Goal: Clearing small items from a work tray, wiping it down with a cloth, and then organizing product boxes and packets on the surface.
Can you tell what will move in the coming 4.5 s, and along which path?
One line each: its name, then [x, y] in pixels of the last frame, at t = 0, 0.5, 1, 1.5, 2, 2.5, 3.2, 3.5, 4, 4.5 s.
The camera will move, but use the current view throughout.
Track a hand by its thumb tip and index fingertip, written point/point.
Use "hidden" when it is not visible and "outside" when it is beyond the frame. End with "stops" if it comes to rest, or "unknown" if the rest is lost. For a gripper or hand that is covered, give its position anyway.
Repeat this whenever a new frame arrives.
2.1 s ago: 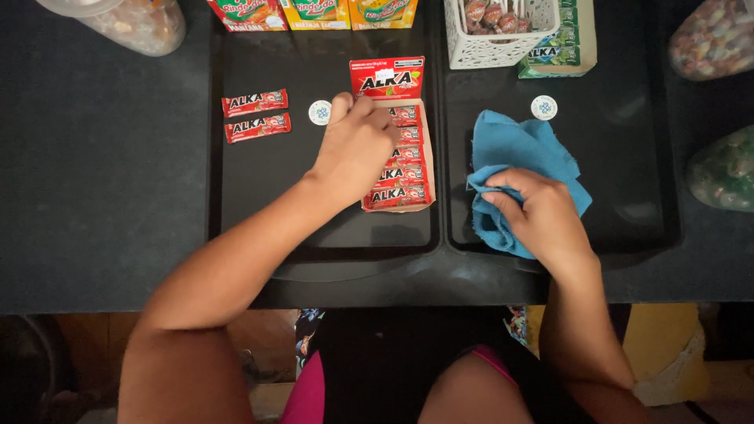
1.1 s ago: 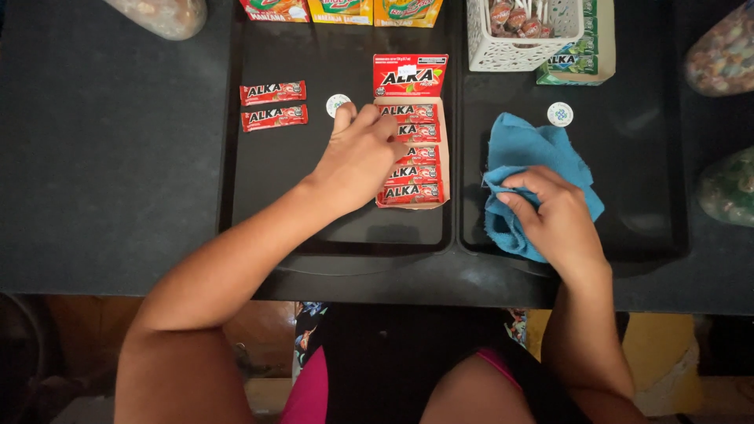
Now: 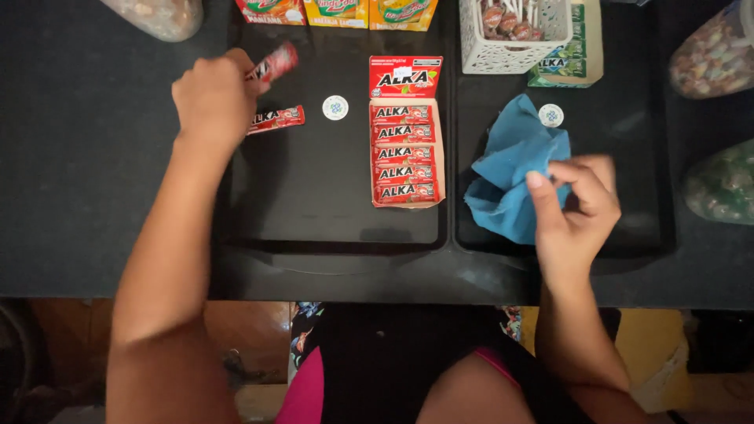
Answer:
blue cloth: [516, 171] [521, 160] [520, 161] [518, 162] [515, 159] [509, 174] [510, 174] [513, 170] [516, 154] [506, 171]
red ALKA candy pack: [271, 67] [351, 119] [461, 189] [469, 182] [476, 169] [430, 147] [404, 153] stops
left hand: [266, 93]/[255, 84] [442, 183]/[455, 187] [438, 179]/[434, 198] [462, 172]/[460, 170] [452, 149]/[460, 150] [411, 158]/[412, 141] [248, 120]/[257, 114] [271, 126]/[254, 120] [460, 191]/[462, 189] [464, 186]/[465, 207]
right hand: [537, 172]/[546, 171] [451, 207]/[463, 209] [492, 204]/[492, 222] [490, 204]/[485, 204] [482, 190]/[488, 192] [501, 182]/[505, 187] [526, 163]/[553, 181] [551, 164]/[555, 167] [451, 220]/[458, 217] [470, 222]/[474, 228]

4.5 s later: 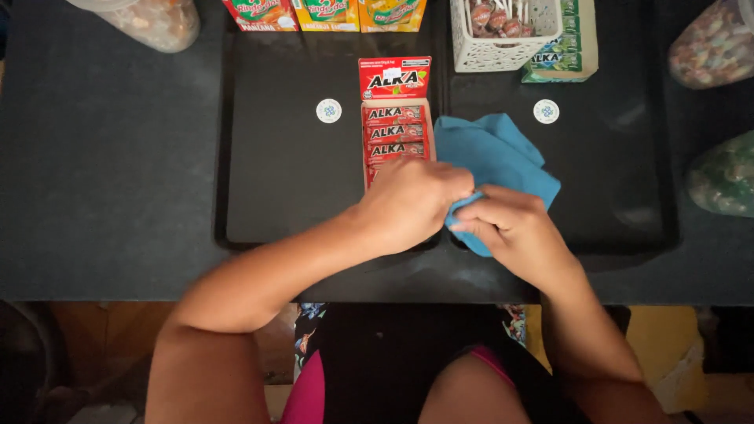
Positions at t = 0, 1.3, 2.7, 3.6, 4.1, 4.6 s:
red ALKA display box: [397, 131] [397, 131] [378, 122] [657, 80] [630, 25] [618, 34]
blue cloth: [497, 167] [490, 181] [514, 194] [514, 194] [514, 194] [504, 195]
green ALKA display box: [569, 45] [569, 45] [569, 45] [569, 45] [569, 45] [569, 13]
red ALKA candy pack: hidden [400, 135] [377, 118] hidden hidden hidden
left hand: [453, 183]/[454, 204] [396, 184]/[393, 163] [340, 143]/[341, 89] [543, 159]/[564, 96] [536, 157]/[552, 99] [506, 213]/[526, 189]
right hand: [461, 219]/[465, 224] [499, 186]/[518, 179] [444, 174]/[448, 121] [691, 132]/[692, 107] [641, 77]/[674, 51] [560, 88]/[554, 79]

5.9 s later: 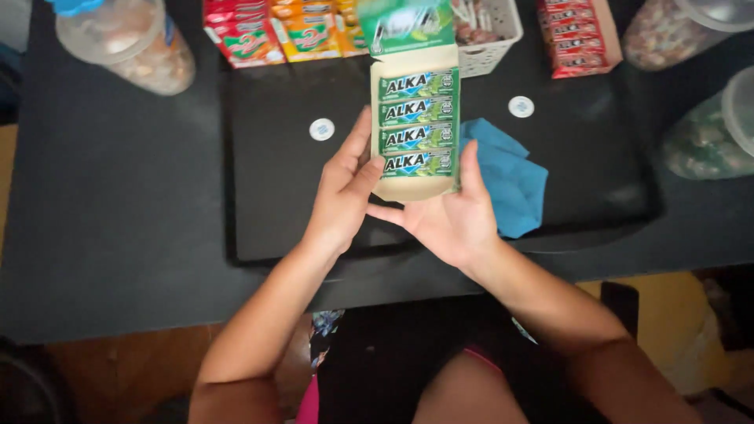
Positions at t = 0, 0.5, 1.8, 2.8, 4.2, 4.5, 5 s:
blue cloth: [507, 179] [507, 179] [507, 179] [381, 152] [426, 181] [423, 133] [360, 156]
green ALKA display box: [415, 108] [326, 143] [322, 172] [345, 148] [342, 125] [327, 132] [300, 131]
left hand: [381, 158]/[369, 110] [259, 147]/[282, 126] [279, 173]/[354, 148] [293, 141]/[361, 150] [307, 144]/[330, 122] [347, 168]/[319, 136] [373, 190]/[358, 115]
right hand: [475, 133]/[394, 136] [346, 169]/[353, 120] [403, 174]/[365, 187] [365, 198]/[351, 175] [403, 186]/[416, 138] [393, 222]/[427, 132] [355, 225]/[327, 202]

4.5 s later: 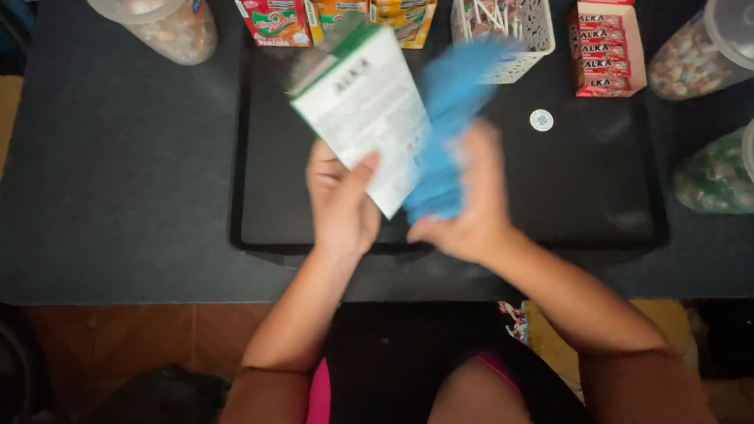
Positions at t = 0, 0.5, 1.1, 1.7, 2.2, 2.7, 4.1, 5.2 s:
blue cloth: [454, 130] [389, 146] [404, 126] [526, 169] [536, 169] [542, 167] stops
green ALKA display box: [363, 115] [340, 110] [345, 118] [447, 116] [423, 147] [415, 134] stops
green ALKA candy pack: hidden hidden hidden [376, 144] [376, 144] [377, 132] [414, 110] [414, 110]
green ALKA candy pack: hidden hidden hidden [367, 183] [367, 183] [367, 183] hidden [354, 157]
left hand: [373, 156]/[347, 121] [400, 182]/[393, 102] [412, 225]/[432, 133] [468, 204]/[490, 189] [428, 223]/[446, 203] [362, 154]/[365, 160] [403, 163]/[403, 157] [344, 177]/[348, 148]
right hand: [415, 217]/[460, 129] [377, 215]/[351, 189] [385, 213]/[401, 141] [522, 132]/[518, 123] [492, 191]/[511, 144] [434, 218]/[430, 202] [414, 212]/[406, 209] [417, 208]/[413, 205]

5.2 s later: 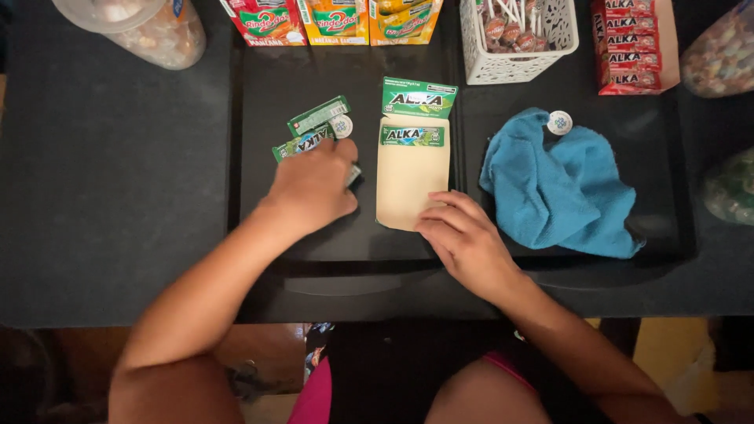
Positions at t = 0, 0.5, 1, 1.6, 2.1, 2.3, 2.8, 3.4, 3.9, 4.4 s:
green ALKA candy pack: [351, 174] [422, 158] [410, 156] [415, 151] stops
green ALKA candy pack: [302, 145] [302, 145] [302, 145] [325, 147] [424, 168] [425, 176] [419, 170] stops
green ALKA candy pack: [318, 115] [318, 115] [318, 115] [318, 115] [318, 115] [318, 115] [318, 115] [331, 98] [433, 187] [432, 188]
left hand: [342, 193]/[346, 160] [403, 156]/[401, 148] [414, 200]/[409, 193] [305, 165]/[316, 131] [409, 174]/[401, 166] [407, 196]/[403, 190] [401, 191]/[384, 182] [320, 121]/[333, 71] [403, 187]/[400, 183] [412, 199]/[403, 195]

